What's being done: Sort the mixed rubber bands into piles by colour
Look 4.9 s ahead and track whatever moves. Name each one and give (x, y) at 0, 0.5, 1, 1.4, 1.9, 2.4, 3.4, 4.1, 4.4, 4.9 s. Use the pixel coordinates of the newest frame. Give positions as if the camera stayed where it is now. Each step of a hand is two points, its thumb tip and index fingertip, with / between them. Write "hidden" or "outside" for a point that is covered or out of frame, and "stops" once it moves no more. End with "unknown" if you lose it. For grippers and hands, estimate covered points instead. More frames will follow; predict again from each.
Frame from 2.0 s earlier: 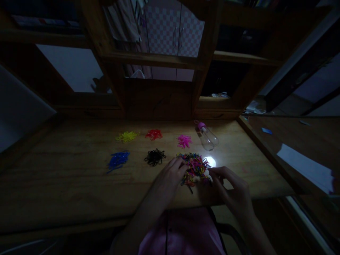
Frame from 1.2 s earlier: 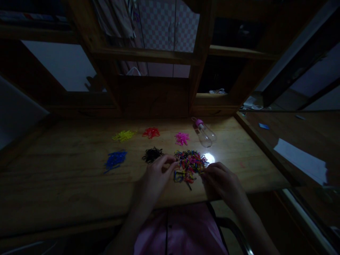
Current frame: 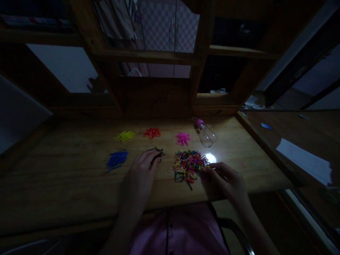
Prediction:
small bunch of yellow rubber bands: (205, 168) (208, 167) (211, 169) (210, 168) (211, 165) (212, 164) (192, 160) hidden hidden hidden
black rubber band: (190, 187) (191, 187) (168, 167) (152, 154) hidden hidden hidden hidden hidden hidden
left hand: (158, 158)/(161, 153) (189, 189)/(196, 189) (177, 179)/(182, 179) (152, 158)/(154, 155) (175, 152)/(181, 152) (170, 150)/(171, 150) (169, 177)/(173, 178) (164, 179)/(166, 178) (165, 180)/(168, 180) (164, 180)/(168, 181)
right hand: (210, 170)/(209, 168) (213, 169)/(210, 168) (217, 170)/(214, 169) (215, 171)/(213, 169) (214, 169)/(212, 166) (216, 167)/(214, 166) (195, 160)/(194, 158) (159, 137)/(157, 138) (180, 158)/(174, 159) (181, 164)/(174, 164)

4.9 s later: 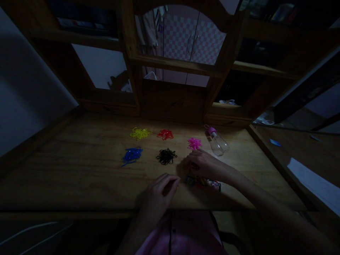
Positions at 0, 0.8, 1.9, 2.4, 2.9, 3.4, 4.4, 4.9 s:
red rubber band: hidden (192, 167) (184, 164) (162, 134) hidden hidden hidden hidden
yellow rubber band: hidden hidden (196, 170) (191, 163) (152, 132) (141, 133) (134, 129) hidden
left hand: (177, 182)/(180, 183) (195, 172)/(193, 163) (183, 161)/(183, 160) (170, 135)/(166, 127) (184, 183)/(189, 186) stops
right hand: (192, 168)/(186, 167) (195, 170)/(194, 166) (201, 172)/(201, 169) (195, 162)/(193, 160) (154, 133)/(156, 130) (139, 128)/(142, 130) (134, 129)/(135, 127) (163, 126)/(161, 123)

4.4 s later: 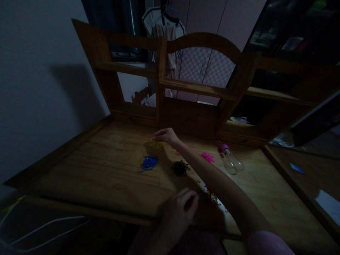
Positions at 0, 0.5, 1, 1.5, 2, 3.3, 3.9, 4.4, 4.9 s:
left hand: (195, 197)/(200, 202) (197, 197)/(202, 200) (197, 198)/(202, 202) (198, 197)/(201, 204) (197, 199)/(201, 203) (197, 197)/(200, 204) (195, 186)/(199, 179) (193, 178)/(194, 181) (196, 186)/(200, 190)
right hand: (153, 139)/(154, 137) (179, 138)/(178, 136) (207, 155)/(206, 153) (182, 141)/(181, 142) (160, 149)/(157, 148) (223, 150)/(219, 150) (242, 188)/(238, 179) (244, 187)/(239, 180) (243, 187)/(239, 182)

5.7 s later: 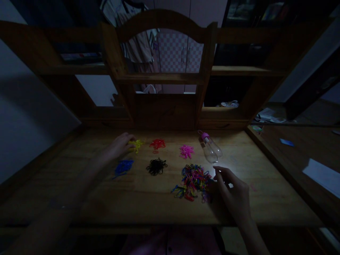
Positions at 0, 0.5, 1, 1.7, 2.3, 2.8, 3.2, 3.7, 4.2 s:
small bunch of red rubber bands: (189, 198) (189, 198) (189, 198) (190, 197) (180, 167) (152, 139) (153, 142) (157, 144) hidden
left hand: (135, 144)/(137, 141) (144, 148)/(149, 144) (167, 156)/(171, 156) (193, 193)/(195, 199) (179, 167)/(180, 164) (151, 138)/(154, 138) (152, 144)/(156, 142) (160, 148)/(159, 143) (192, 217)/(193, 220)

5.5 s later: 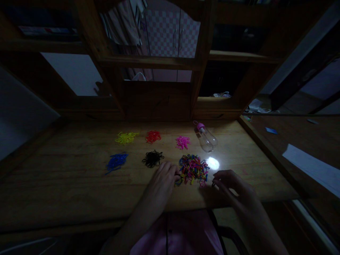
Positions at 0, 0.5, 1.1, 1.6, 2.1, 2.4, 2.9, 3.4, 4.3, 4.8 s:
small bunch of black rubber bands: hidden hidden hidden (168, 181) (167, 184) (168, 179) (177, 183) (178, 183) (173, 179) (159, 185)
left hand: (177, 177)/(179, 178) (175, 177)/(183, 179) (177, 181)/(186, 183) (169, 185)/(172, 180) (167, 188)/(169, 182) (166, 182)/(167, 176) (176, 185)/(178, 178) (177, 186)/(177, 179) (169, 183)/(169, 176) (157, 192)/(156, 181)
right hand: (219, 183)/(216, 179) (206, 184)/(200, 179) (206, 184)/(201, 179) (194, 184)/(186, 182) (190, 179)/(184, 181) (191, 182)/(191, 181) (185, 187)/(181, 186) (184, 188)/(180, 183) (209, 194)/(204, 192) (235, 251)/(228, 238)

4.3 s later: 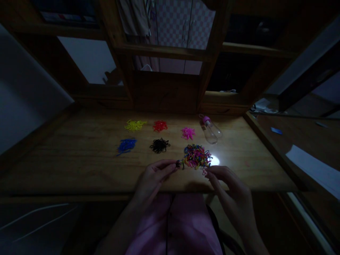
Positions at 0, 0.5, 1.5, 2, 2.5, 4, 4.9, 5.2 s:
small bunch of black rubber bands: (178, 164) (167, 167) (161, 167) (162, 169) (162, 167) hidden hidden hidden
left hand: (176, 166)/(175, 161) (164, 172)/(163, 164) (159, 172)/(157, 165) (159, 175)/(159, 167) (158, 169)/(159, 163) (183, 167)/(184, 170) (161, 150)/(162, 152) (170, 151)/(173, 153)
right hand: (212, 177)/(208, 175) (233, 223)/(227, 213) (187, 216)/(184, 213) (164, 217)/(164, 208) unknown

